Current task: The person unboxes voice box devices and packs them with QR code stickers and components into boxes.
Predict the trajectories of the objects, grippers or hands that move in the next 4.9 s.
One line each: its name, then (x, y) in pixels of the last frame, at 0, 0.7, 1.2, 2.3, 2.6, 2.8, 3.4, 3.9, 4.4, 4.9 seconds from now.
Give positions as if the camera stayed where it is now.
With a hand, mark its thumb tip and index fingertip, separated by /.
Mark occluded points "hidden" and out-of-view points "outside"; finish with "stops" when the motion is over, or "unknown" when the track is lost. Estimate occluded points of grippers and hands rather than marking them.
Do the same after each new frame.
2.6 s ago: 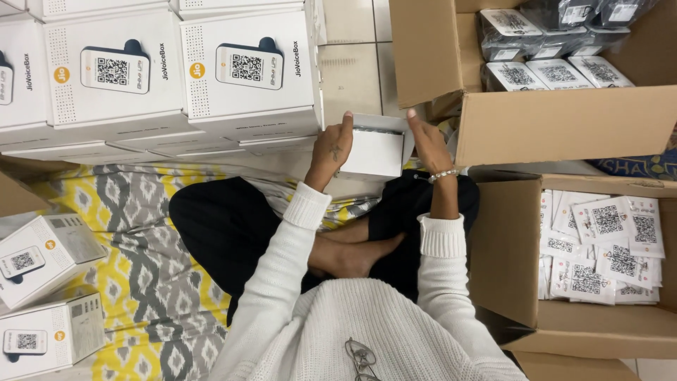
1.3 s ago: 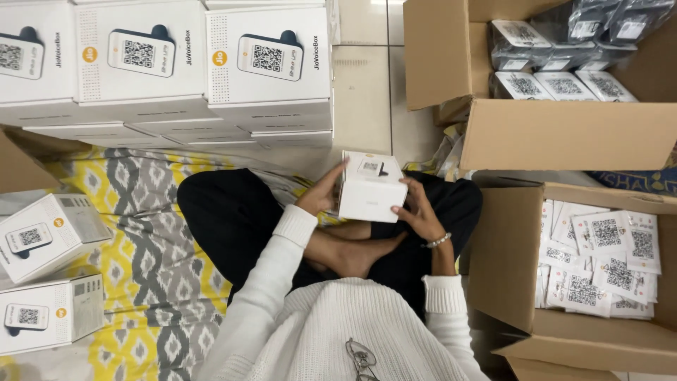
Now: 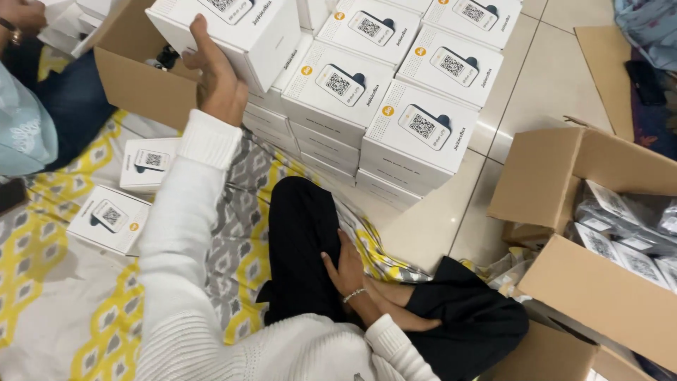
white JioVoiceBox box: (227, 32) (274, 59) (261, 70) stops
white JioVoiceBox box: (151, 165) (151, 165) (167, 154) (200, 196) (210, 226) (203, 230) (277, 242) (478, 282) (472, 267) (491, 257)
left hand: (192, 23)/(191, 38) (258, 73)/(229, 56) (172, 167)/(144, 160) (192, 175)/(176, 177) (181, 191)/(177, 194) (164, 210)/(170, 206) (247, 271)/(243, 239) (468, 265)/(462, 257) (447, 236)/(440, 235) (462, 294)/(469, 284)
right hand: (324, 254)/(342, 230) (326, 252)/(342, 231) (330, 265)/(347, 243) (229, 261)/(232, 249) (218, 249)/(235, 242) (206, 251)/(224, 237) (316, 295)/(335, 242) (495, 332)/(476, 316) (502, 311)/(511, 305) (547, 295)/(541, 273)

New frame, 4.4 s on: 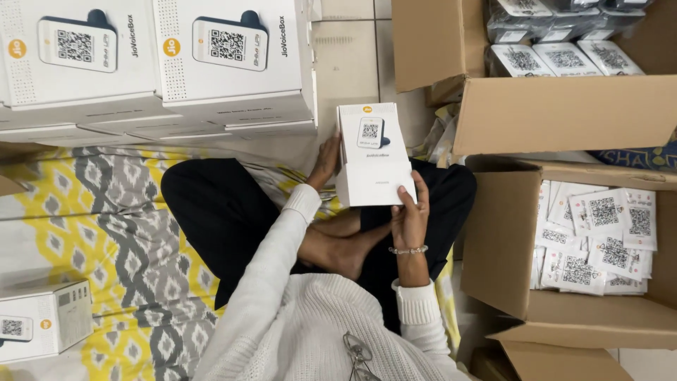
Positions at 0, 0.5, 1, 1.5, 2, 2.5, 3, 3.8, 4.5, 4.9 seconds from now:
white JioVoiceBox box: (373, 153) (369, 139) (369, 135) (372, 138) (372, 131) (362, 141) (365, 135) (366, 141) (362, 139) (357, 142)
left hand: (340, 135)/(341, 135) (369, 188)/(371, 175) (370, 162)/(374, 150) (363, 150)/(368, 133) (372, 145)/(382, 124) (362, 149)/(372, 133) (370, 149)/(369, 134) (363, 151)/(369, 137) (367, 154)/(368, 133) (358, 152)/(372, 131)
right hand: (403, 187)/(414, 174) (418, 157)/(412, 133) (403, 153)/(404, 133) (411, 136)/(408, 120) (386, 135)/(416, 104) (385, 180)/(396, 154) (388, 173)/(388, 157) (362, 177)/(366, 175) (355, 183)/(367, 190) (354, 192)/(353, 187)

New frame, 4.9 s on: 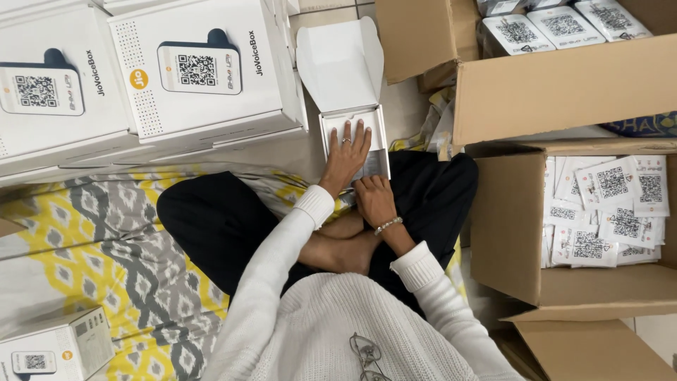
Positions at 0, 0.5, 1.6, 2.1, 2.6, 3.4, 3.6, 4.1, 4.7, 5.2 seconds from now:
voice box device in plastic wrap: outside outside outside outside outside (372, 197) (365, 218) (354, 223) (353, 205) (363, 143)
left hand: (357, 149)/(368, 126) (351, 145)/(371, 118) (351, 144)/(376, 117) (354, 147)/(377, 117) (350, 155)/(376, 126) (353, 195)/(359, 183) (354, 220)/(356, 208) (327, 216)/(328, 199) (333, 222)/(325, 199) (341, 131)/(336, 126)
right hand: (358, 193)/(357, 188) (356, 191)/(354, 186) outside (478, 21)/outside outside (380, 222)/(383, 201) (372, 238)/(377, 211) (377, 218)/(377, 207) (371, 234)/(370, 206) (382, 131)/(386, 134)

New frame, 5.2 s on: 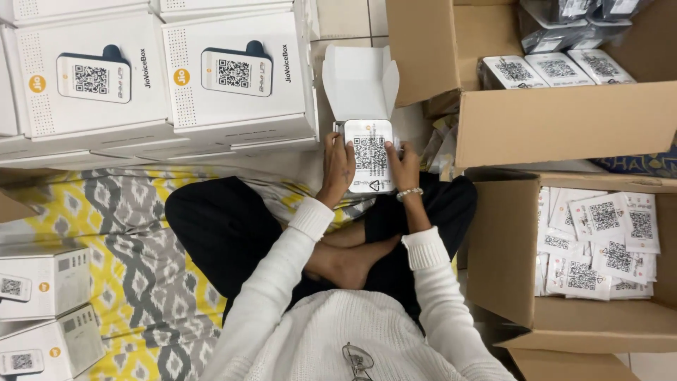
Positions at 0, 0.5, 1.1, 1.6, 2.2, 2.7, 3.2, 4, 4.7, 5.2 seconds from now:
white JioVoiceBox box: (365, 146) (365, 146) (365, 146) (365, 146) (365, 146) (365, 146) (365, 146) (366, 162) (372, 167) (371, 167)
voice box device in plastic wrap: (369, 156) (359, 161) (361, 152) (355, 160) (355, 160) (355, 160) hidden hidden hidden hidden
QR code sticker packet: (602, 216) (602, 216) (602, 216) (635, 221) (641, 235) (567, 134) (368, 163) (368, 172) (366, 174) (364, 201)
left hand: (350, 142)/(345, 138) (351, 154)/(342, 132) (382, 174)/(395, 156) (423, 191)/(451, 179) (425, 189)/(441, 179) (404, 179)/(410, 166) (356, 172)/(336, 143) (358, 175)/(345, 147) (356, 176)/(350, 160) (350, 178)/(343, 165)
right hand: (388, 144)/(392, 148) (377, 147)/(387, 132) (414, 194)/(413, 186) (637, 239)/(640, 251) (623, 243)/(612, 253) (568, 173)/(590, 163) (383, 185)/(383, 165) (387, 102)/(396, 110) (400, 159)/(400, 162) (386, 180)/(388, 174)

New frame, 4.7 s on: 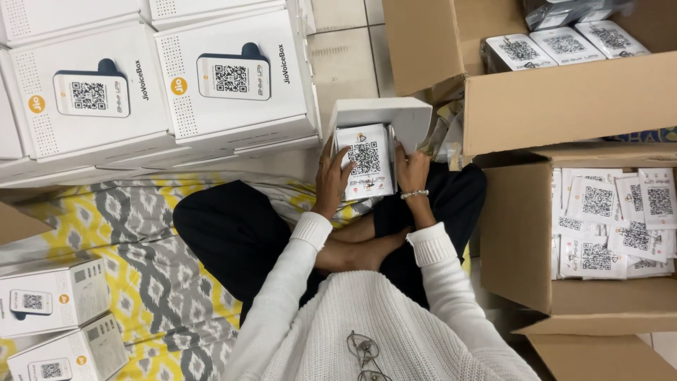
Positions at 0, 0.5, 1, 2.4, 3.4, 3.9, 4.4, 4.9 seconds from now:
white JioVoiceBox box: (370, 153) (370, 154) (366, 133) (371, 125) stops
QR code sticker packet: (365, 161) (364, 189) (365, 164) (370, 133) (368, 132) stops
left hand: (355, 163)/(348, 147) (349, 165)/(341, 153) (346, 142)/(345, 143) (367, 157)/(355, 124) (358, 144)/(361, 122) (357, 141)/(334, 121) (358, 141)/(323, 113) (356, 146)/(333, 108)
right hand: (398, 144)/(399, 147) (386, 167)/(388, 161) (385, 145)/(386, 144) (405, 111)/(408, 112) (403, 101)/(407, 109) (403, 105)/(408, 111) (403, 98)/(407, 103) (399, 112)/(401, 116)

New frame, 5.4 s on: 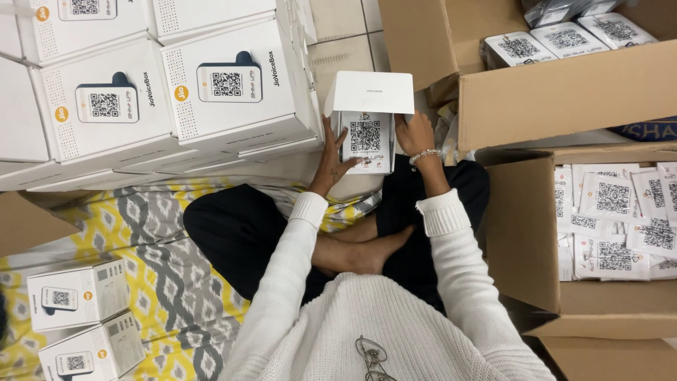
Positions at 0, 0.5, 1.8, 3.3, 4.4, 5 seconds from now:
QR code sticker packet: (366, 141) (363, 136) (321, 120) (370, 137) hidden hidden
left hand: (362, 163)/(323, 115) (341, 150)/(328, 129) (319, 150)/(314, 135) (362, 162)/(323, 118) (347, 168)/(336, 148) (365, 193)/(375, 175)
right hand: (397, 112)/(402, 118) (400, 84)/(405, 93) (400, 66)/(404, 80) (404, 109)/(407, 115) (386, 143)/(393, 131) (410, 122)/(408, 111)

